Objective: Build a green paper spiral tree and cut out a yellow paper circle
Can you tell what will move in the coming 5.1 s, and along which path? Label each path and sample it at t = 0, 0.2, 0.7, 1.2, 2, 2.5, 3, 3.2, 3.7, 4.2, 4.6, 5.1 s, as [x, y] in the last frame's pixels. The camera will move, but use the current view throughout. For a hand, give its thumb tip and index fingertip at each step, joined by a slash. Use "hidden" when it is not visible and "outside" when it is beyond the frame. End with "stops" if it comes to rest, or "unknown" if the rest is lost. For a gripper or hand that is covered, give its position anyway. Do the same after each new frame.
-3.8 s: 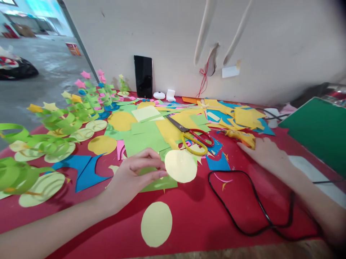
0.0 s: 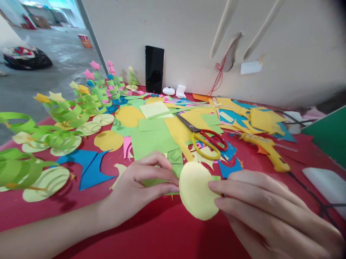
green paper spiral tree with pale yellow base and star: [182, 190] [181, 190] [182, 190] [182, 190] [183, 190] [188, 183] [189, 188] [192, 198] [192, 201] [188, 197] [191, 195] [192, 195]
pale yellow paper circle: [200, 190] [199, 190] [200, 194] [200, 192] [198, 193] [194, 162] [203, 153] [207, 159] [204, 167] [202, 165] [204, 167] [207, 170]
left hand: [179, 187]/[184, 187] [178, 187]/[183, 187] [178, 188]/[183, 190] [179, 188]/[184, 190] [180, 190]/[185, 192] [181, 177]/[177, 179] [188, 180]/[175, 185] [191, 188]/[179, 191] [193, 193]/[182, 198] [191, 189]/[179, 199] [191, 191]/[179, 197] [191, 195]/[180, 198]
right hand: [226, 213]/[216, 208] [224, 214]/[214, 207] [248, 217]/[225, 219] [236, 213]/[217, 216] [204, 206]/[196, 179] unknown

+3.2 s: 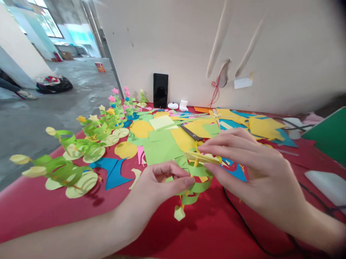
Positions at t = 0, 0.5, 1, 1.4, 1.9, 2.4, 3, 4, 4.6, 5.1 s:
green paper spiral tree with pale yellow base and star: [195, 183] [195, 186] [192, 184] [194, 183] [195, 183] [201, 185] [209, 202] [214, 216] [204, 199] [197, 182]
pale yellow paper circle: [203, 156] [202, 162] [201, 161] [202, 162] [205, 165] [208, 166] [218, 186] [228, 203] [219, 188] [215, 205]
left hand: [194, 179]/[186, 182] [196, 183]/[188, 187] [194, 181]/[186, 188] [194, 182]/[186, 187] [195, 185]/[186, 187] [193, 189]/[186, 190] [200, 205]/[190, 206] [208, 223]/[198, 219] [196, 198]/[195, 198] [165, 186]/[187, 197]
right hand: [209, 161]/[201, 153] [208, 163]/[199, 163] [206, 164]/[200, 160] [209, 165]/[202, 161] [212, 168]/[203, 162] [223, 160]/[208, 146] [218, 174]/[203, 164] [219, 181]/[202, 166] [224, 148]/[216, 130] [200, 161]/[193, 167]

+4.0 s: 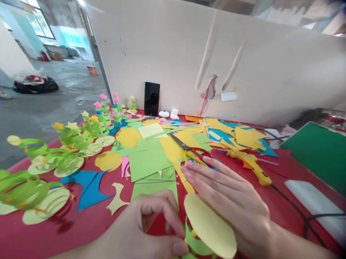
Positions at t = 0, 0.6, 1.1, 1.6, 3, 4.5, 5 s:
green paper spiral tree with pale yellow base and star: [196, 243] [186, 221] [181, 200] [185, 219] [193, 214] [196, 213] [197, 212]
pale yellow paper circle: [210, 225] [203, 207] [198, 227] [191, 246] [187, 223] stops
left hand: [189, 251]/[179, 247] [178, 221]/[176, 221] [146, 206]/[169, 220] [145, 208]/[165, 222] outside/[185, 239] outside/[186, 240] outside/[183, 230]
right hand: [202, 199]/[185, 182] [209, 162]/[200, 144] [186, 176]/[179, 182] [180, 186]/[173, 184] [203, 223]/[195, 185] [190, 258]/[193, 230] [208, 247]/[207, 225]

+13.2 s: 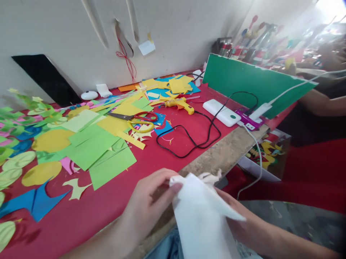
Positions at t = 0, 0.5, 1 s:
white tissues: [204, 218] [190, 213] [195, 208]
left hand: [180, 184]/[184, 183] [177, 196]/[198, 188] [175, 229]/[182, 242]
right hand: [222, 209]/[198, 190] [201, 216]/[190, 200] [207, 215]/[192, 201]

